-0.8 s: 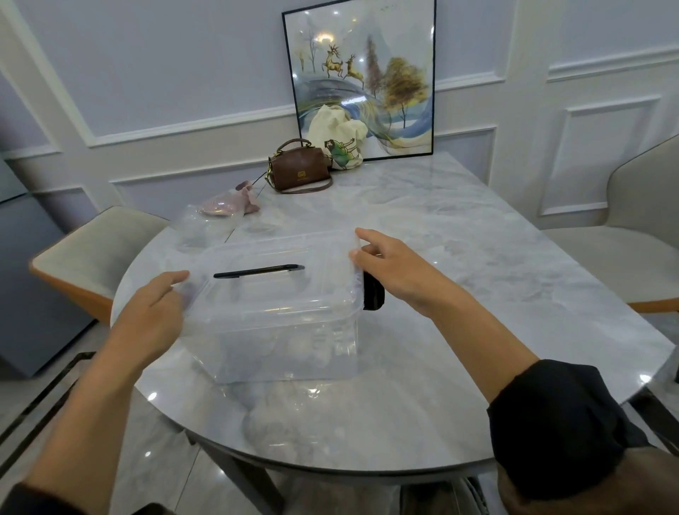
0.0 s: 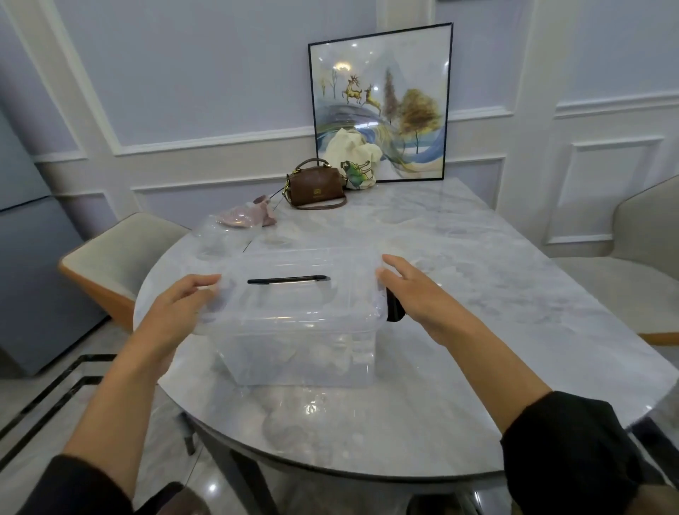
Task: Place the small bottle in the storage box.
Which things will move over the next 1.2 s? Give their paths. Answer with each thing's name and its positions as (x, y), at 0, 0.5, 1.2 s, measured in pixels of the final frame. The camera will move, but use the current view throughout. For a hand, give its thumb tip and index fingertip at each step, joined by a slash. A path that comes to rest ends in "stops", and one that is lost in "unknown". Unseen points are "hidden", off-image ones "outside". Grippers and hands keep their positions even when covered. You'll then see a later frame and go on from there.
left hand: (217, 283)/(228, 277) (222, 279)/(213, 261) (209, 295)/(224, 295)
right hand: (380, 265)/(383, 252) (385, 269)/(379, 270) (359, 268)/(358, 264)

